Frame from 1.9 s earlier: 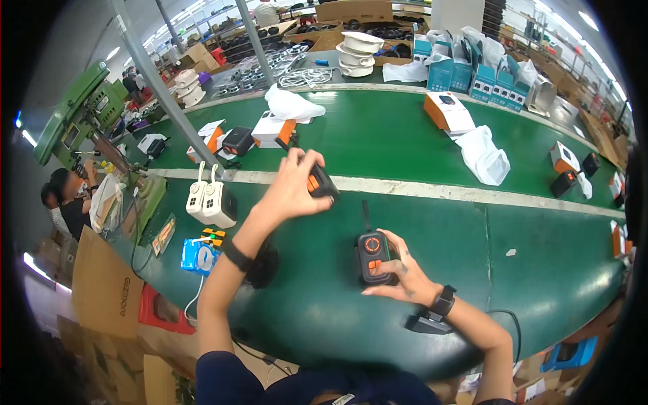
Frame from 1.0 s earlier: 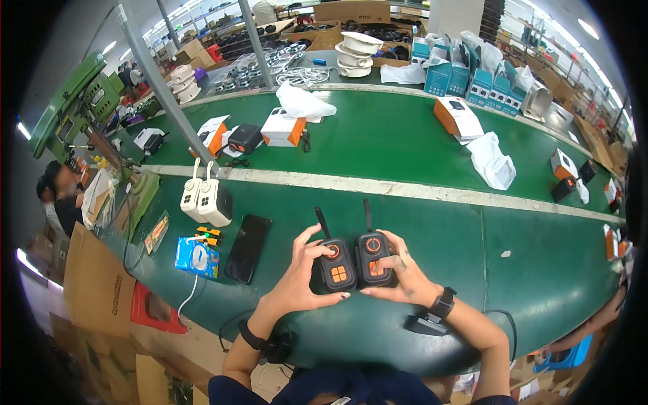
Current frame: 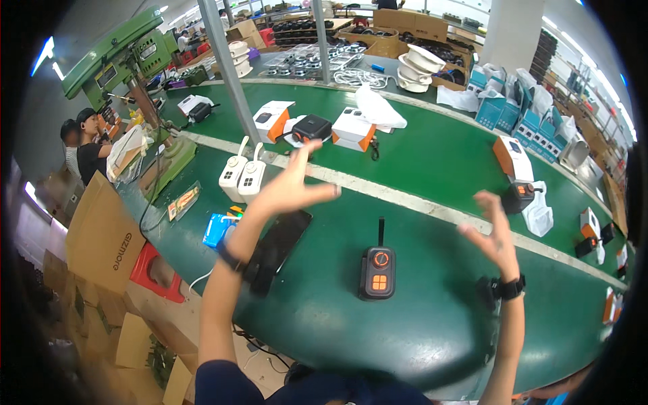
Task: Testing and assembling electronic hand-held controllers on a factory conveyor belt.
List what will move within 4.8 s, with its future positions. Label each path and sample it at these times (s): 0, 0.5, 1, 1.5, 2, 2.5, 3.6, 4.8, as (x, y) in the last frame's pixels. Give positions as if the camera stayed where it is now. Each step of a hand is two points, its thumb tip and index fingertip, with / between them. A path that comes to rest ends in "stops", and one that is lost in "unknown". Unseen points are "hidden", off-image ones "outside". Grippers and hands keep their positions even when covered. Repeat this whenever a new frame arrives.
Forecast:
black speaker with orange buttons: (379, 272) (373, 277) (385, 282) (404, 305) (399, 306) (401, 306) (370, 304) (364, 299)
black speaker with orange buttons: (312, 129) (325, 131) (360, 188) (385, 307) (363, 294) (357, 295) (355, 302) (358, 297)
left hand: (335, 195)/(318, 141) (327, 148)/(315, 122) (340, 206)/(365, 174) (370, 327)/(402, 300) (352, 324)/(358, 306) (351, 327)/(355, 309) (332, 318)/(337, 308) (324, 313)/(327, 301)
right hand: (460, 233)/(478, 200) (374, 310)/(394, 270) (379, 315)/(400, 275) (401, 338)/(400, 318) (385, 340)/(393, 325) (379, 339)/(391, 323) (359, 335)/(366, 321) (360, 332)/(361, 321)

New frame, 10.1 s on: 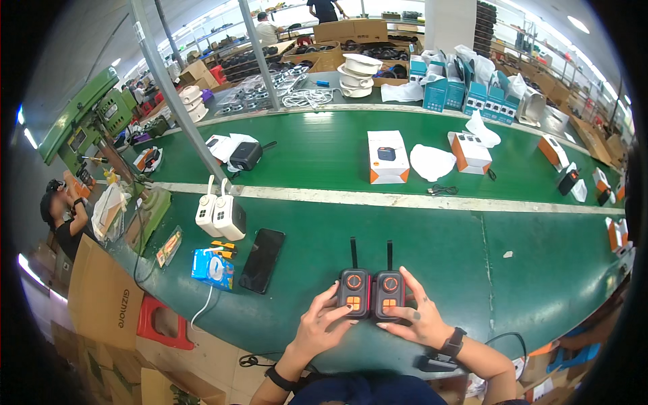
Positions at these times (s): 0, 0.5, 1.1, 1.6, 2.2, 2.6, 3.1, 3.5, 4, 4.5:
black speaker with orange buttons: (389, 296) (390, 296) (394, 294) (398, 295) (399, 295) (399, 296) (415, 291) (527, 178) (520, 166) (531, 178)
black speaker with orange buttons: (353, 293) (356, 293) (402, 292) (422, 295) (425, 297) (426, 297) (418, 290) (407, 283) (409, 261) (363, 282)
white and orange product box: (388, 157) (388, 157) (388, 157) (388, 157) (388, 157) (388, 157) (388, 157) (388, 157) (388, 157) (433, 152)
left hand: (355, 321)/(350, 305) (353, 320)/(348, 305) (345, 319)/(338, 304) (344, 316)/(342, 304) (345, 318)/(340, 304) (345, 318)/(339, 305) (346, 320)/(331, 293) (348, 322)/(325, 284) (350, 324)/(331, 290) (353, 322)/(332, 285)
right hand: (383, 327)/(384, 310) (383, 327)/(384, 310) (375, 324)/(375, 309) (374, 324)/(374, 309) (375, 323)/(374, 309) (374, 325)/(373, 309) (378, 321)/(399, 263) (488, 195)/(520, 175) (502, 187)/(526, 175) (430, 184)/(440, 152)

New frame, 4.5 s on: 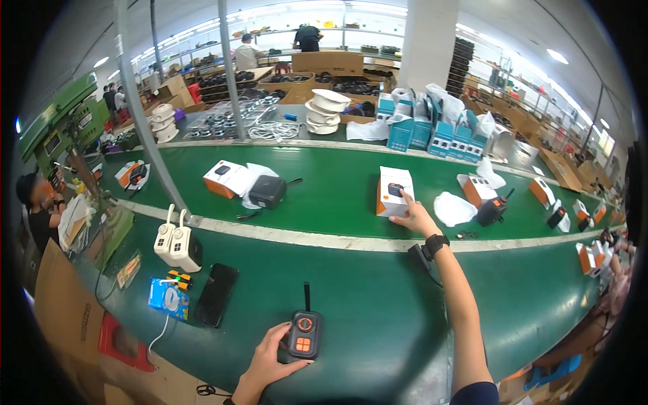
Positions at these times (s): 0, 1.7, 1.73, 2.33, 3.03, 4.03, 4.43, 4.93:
black speaker with orange buttons: (305, 335) (378, 237) stops
black speaker with orange buttons: (267, 190) (288, 194) (287, 194) (310, 305) (312, 326) (292, 332) stops
white and orange product box: (395, 192) (374, 209) stops
left hand: (311, 362)/(288, 325) (299, 349)/(300, 330) (298, 348)/(300, 330) (300, 340)/(277, 304) (337, 340)/(319, 304) (332, 343)/(329, 323) (331, 344)/(328, 324) (326, 337)/(326, 324)
right hand: (391, 223)/(403, 191) (293, 211)/(302, 178) (294, 212)/(301, 179) (346, 308)/(331, 309) (336, 345)/(320, 325) (335, 348)/(333, 331) stops

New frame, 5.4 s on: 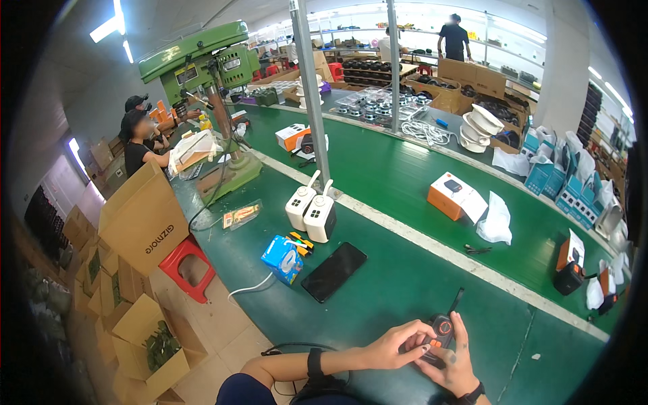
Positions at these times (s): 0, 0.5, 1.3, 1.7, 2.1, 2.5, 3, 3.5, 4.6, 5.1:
black speaker with orange buttons: (437, 337) (436, 337) (437, 338) (436, 337) (434, 337) (432, 336) (428, 336) (426, 335) (423, 336) (421, 336)
left hand: (423, 350)/(433, 336) (421, 349)/(431, 338) (421, 350)/(429, 341) (401, 382)/(382, 385) outside outside outside outside outside outside
right hand: (418, 365)/(428, 348) (417, 364)/(427, 347) (418, 363)/(431, 347) (418, 362)/(432, 348) (416, 361)/(429, 347) (414, 362)/(428, 348) (411, 361)/(425, 347) (408, 361)/(423, 346) (404, 361)/(419, 346) (403, 361)/(417, 346)

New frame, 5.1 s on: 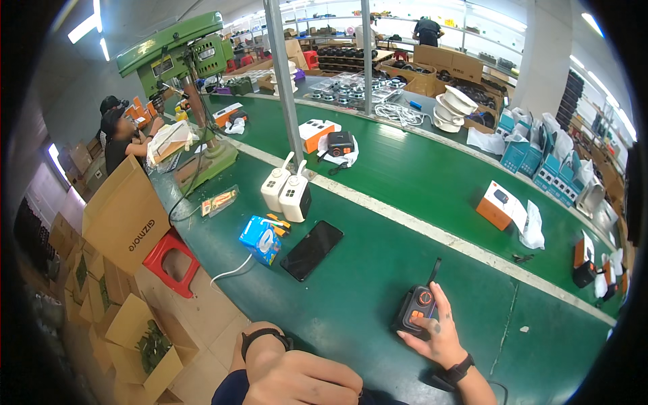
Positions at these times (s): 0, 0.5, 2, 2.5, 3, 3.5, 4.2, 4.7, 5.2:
black speaker with orange buttons: (417, 310) (421, 312) (408, 315) (412, 308) (413, 308) (416, 308) (411, 310) (409, 308) (536, 253)
black speaker with orange buttons: (340, 143) (340, 143) (368, 147) (389, 233) (402, 288) (394, 291) (396, 296) stops
left hand: outside outside (355, 139)/(353, 141) (363, 175)/(368, 186) (359, 299)/(367, 296) (393, 277)/(401, 266) (388, 288)/(399, 282) (387, 287)/(395, 282) (389, 284)/(395, 277)
right hand: (402, 336)/(415, 320) (402, 338)/(414, 322) (397, 341)/(400, 328) (397, 337)/(403, 322) (397, 336)/(407, 319) (398, 338)/(408, 321) (397, 338)/(402, 322) (398, 334)/(409, 307) (521, 253)/(546, 243)

